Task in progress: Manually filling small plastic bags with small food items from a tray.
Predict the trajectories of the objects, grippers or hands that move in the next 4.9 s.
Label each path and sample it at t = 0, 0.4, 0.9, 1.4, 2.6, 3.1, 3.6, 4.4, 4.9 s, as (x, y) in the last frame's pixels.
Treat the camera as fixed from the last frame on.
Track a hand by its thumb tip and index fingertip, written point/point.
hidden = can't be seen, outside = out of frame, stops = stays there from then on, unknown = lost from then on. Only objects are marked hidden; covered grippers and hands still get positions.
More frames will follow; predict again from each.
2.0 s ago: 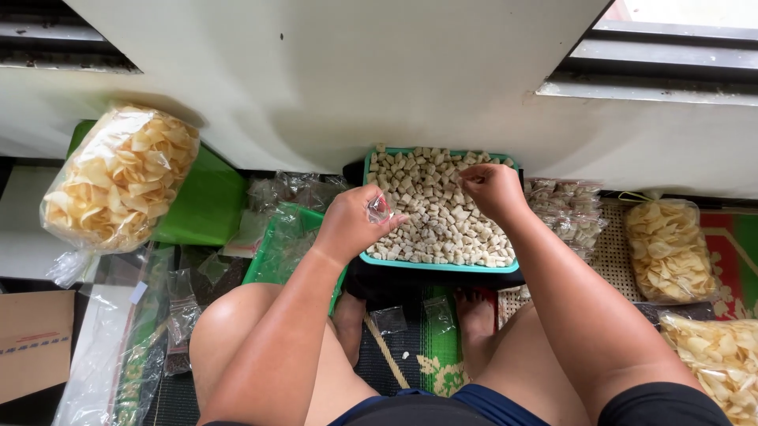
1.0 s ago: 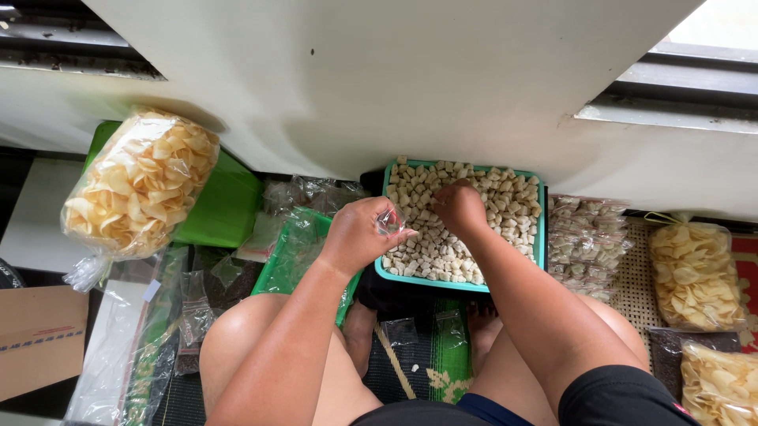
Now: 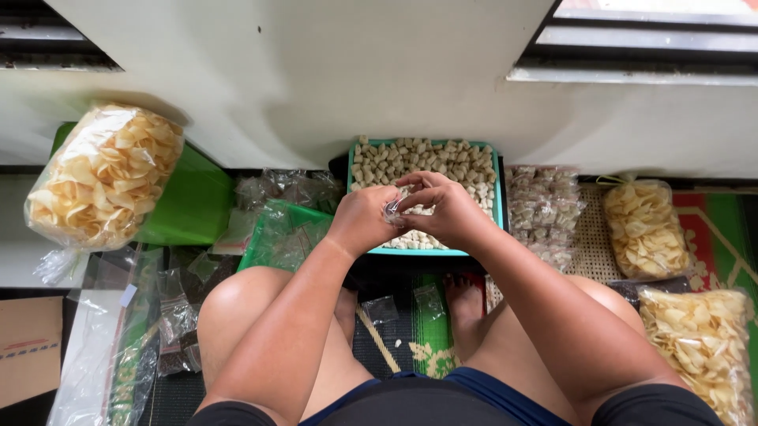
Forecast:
small clear zip bag with snack pieces: (392, 209) (406, 224) (367, 205) (363, 202) (404, 219) (415, 231) (407, 230) (373, 209) (380, 211)
left hand: (414, 224)/(391, 214) (424, 240)/(403, 228) (388, 217)/(369, 208) (385, 213)/(366, 206) (420, 233)/(399, 218) (428, 237)/(418, 234) (420, 244)/(406, 232) (392, 222)/(378, 210) (404, 225)/(388, 210)
right hand: (399, 223)/(396, 211) (404, 237)/(402, 239) (452, 179)/(445, 171) (436, 187)/(436, 182) (414, 219)/(416, 223) (418, 225)/(423, 227) (407, 230)/(409, 232) (455, 191)/(454, 181) (436, 178)/(439, 169)

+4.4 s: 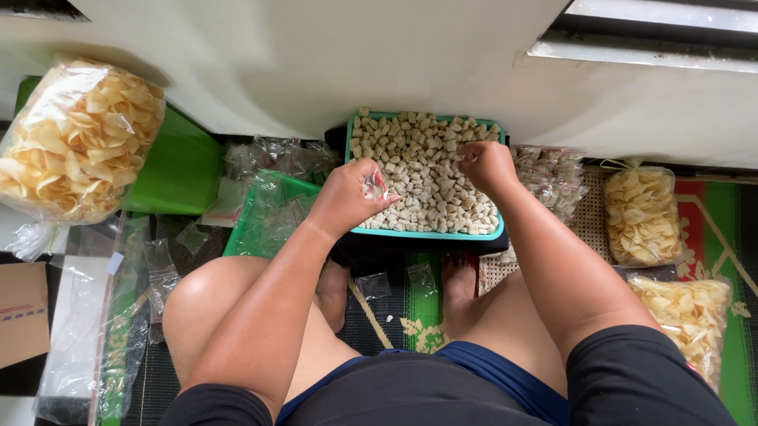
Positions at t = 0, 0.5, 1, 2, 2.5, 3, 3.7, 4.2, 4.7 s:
small clear zip bag with snack pieces: (374, 185) (381, 187) (381, 184) (407, 189) (411, 197) (407, 187) (389, 176) stops
left hand: (393, 199)/(379, 185) (406, 203)/(390, 186) (402, 199)/(384, 183) (429, 209)/(408, 191) (432, 217)/(412, 196) (424, 203)/(406, 188) (409, 193)/(393, 178) (425, 198)/(403, 182) (420, 198)/(398, 181)
right hand: (459, 165)/(458, 155) (439, 151)/(443, 141) (438, 157)/(446, 145) (439, 202)/(439, 184) (419, 199)/(422, 186) (411, 190)/(413, 185) (438, 155)/(437, 147) (446, 188)/(453, 186) (437, 179)/(440, 177)

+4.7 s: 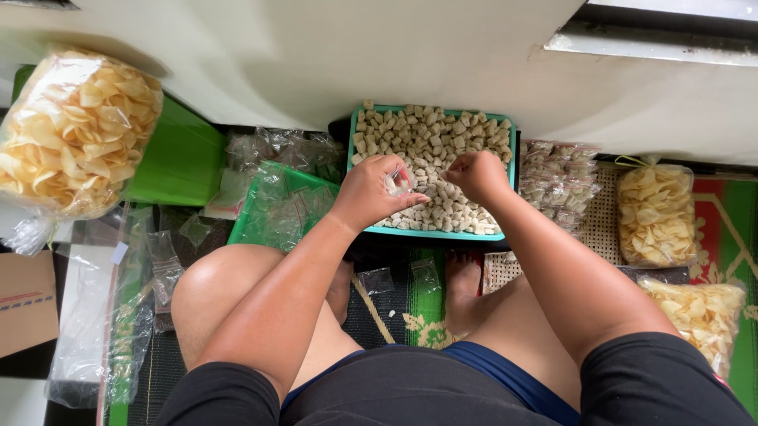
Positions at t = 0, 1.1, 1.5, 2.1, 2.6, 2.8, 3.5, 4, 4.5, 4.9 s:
small clear zip bag with snack pieces: (397, 181) (409, 201) (414, 238) (416, 227) (430, 216) (431, 215) (411, 196) (406, 212) (395, 199) (395, 193)
left hand: (426, 202)/(402, 185) (424, 224)/(409, 192) (428, 224)/(425, 212) (423, 216)/(421, 201) (439, 209)/(437, 200) (448, 216)/(446, 203) (418, 192)/(416, 187) (417, 205)/(414, 201) (400, 199)/(399, 187) (406, 191)/(404, 176)
right hand: (444, 178)/(447, 175) (412, 222)/(412, 209) (423, 225)/(421, 214) (427, 216)/(427, 202) (444, 210)/(441, 205) (446, 210)/(442, 207) (453, 185)/(452, 182) (443, 181)/(438, 176) (430, 176)/(436, 167) (419, 181)/(423, 168)

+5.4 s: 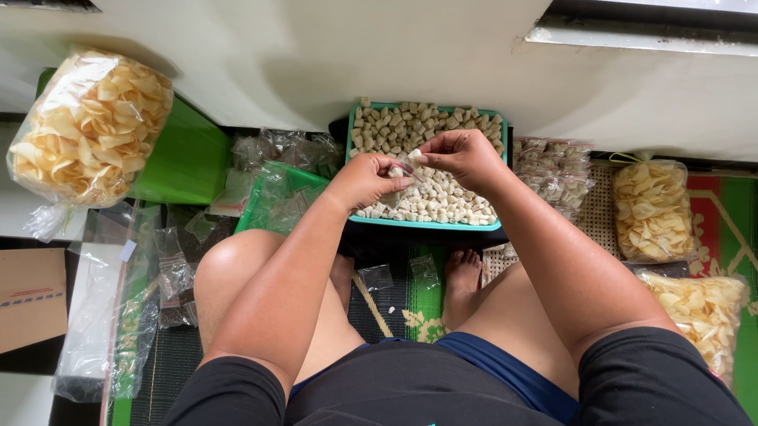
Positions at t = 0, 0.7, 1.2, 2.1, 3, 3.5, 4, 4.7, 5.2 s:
small clear zip bag with snack pieces: (403, 180) (405, 181) (408, 180) (413, 173) (416, 186) (409, 198) (413, 198) (422, 192) (421, 197)
small pale snack piece: (416, 155) (415, 157) (417, 159) (426, 154) (417, 186) hidden hidden hidden hidden
left hand: (411, 183)/(408, 169) (414, 184)/(414, 172) (428, 197)/(424, 184) (429, 184)/(430, 173) (434, 208)/(433, 191) (419, 205)/(421, 172) (420, 207)/(422, 185) (425, 187)/(427, 177) (429, 183)/(427, 180)
right hand: (418, 163)/(421, 154) (417, 164)/(419, 155) (421, 168)/(425, 159) (433, 162)/(434, 156) (427, 191)/(425, 184) (431, 193)/(423, 181) (442, 194)/(433, 189) (442, 181)/(436, 179) (446, 187)/(442, 184)

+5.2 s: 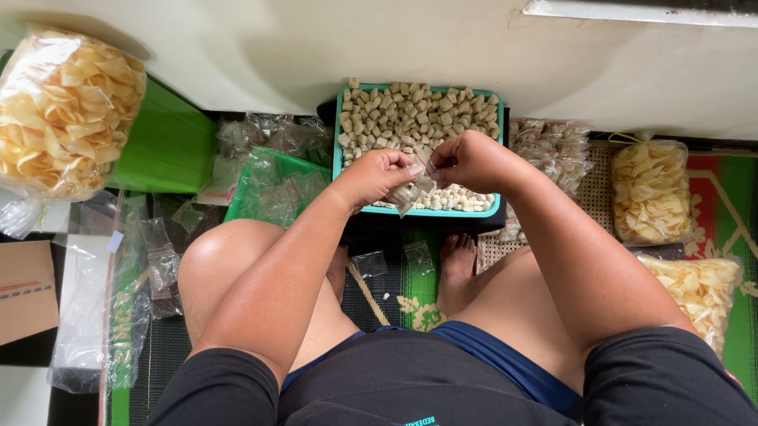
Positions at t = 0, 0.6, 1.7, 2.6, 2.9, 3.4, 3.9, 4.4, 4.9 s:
small clear zip bag with snack pieces: (411, 187) (408, 167) (652, 172) (559, 171) (560, 163) hidden hidden hidden hidden
left hand: (420, 172)/(418, 168) (413, 149)/(412, 144) (379, 172)/(367, 158) (354, 186)/(345, 169) (355, 186)/(345, 168) (384, 172)/(378, 161) (402, 147)/(401, 137) (237, 224)/(234, 230) (308, 245)/(295, 240)
right hand: (437, 176)/(432, 173) (418, 152)/(420, 137) (678, 147)/(675, 151) (549, 167)/(550, 166) (549, 161)/(551, 159) (580, 130)/(582, 124) (420, 136)/(417, 123) (440, 154)/(444, 145) (446, 173)/(451, 166)

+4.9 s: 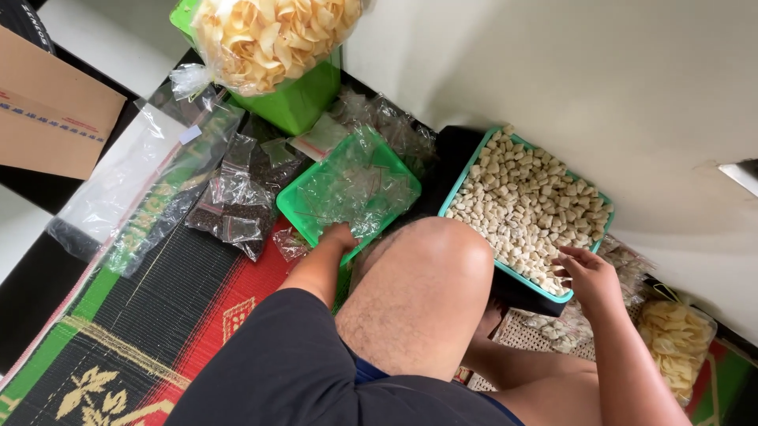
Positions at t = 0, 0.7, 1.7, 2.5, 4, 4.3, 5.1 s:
empty small clear zip bag: hidden (333, 209) (454, 184) (575, 192) (582, 220) (577, 218) (564, 219)
left hand: (362, 239)/(348, 226) (333, 209)/(320, 195) (417, 203)/(427, 173) (539, 148)/(543, 115) (577, 233)/(596, 207) (567, 229)/(578, 208) (556, 228)/(565, 211)
right hand: (562, 256)/(563, 251) (564, 258)/(561, 254) (486, 189)/(487, 184) (599, 205)/(601, 202) (596, 224)/(601, 215) (588, 229)/(587, 228) (573, 227)/(572, 222)

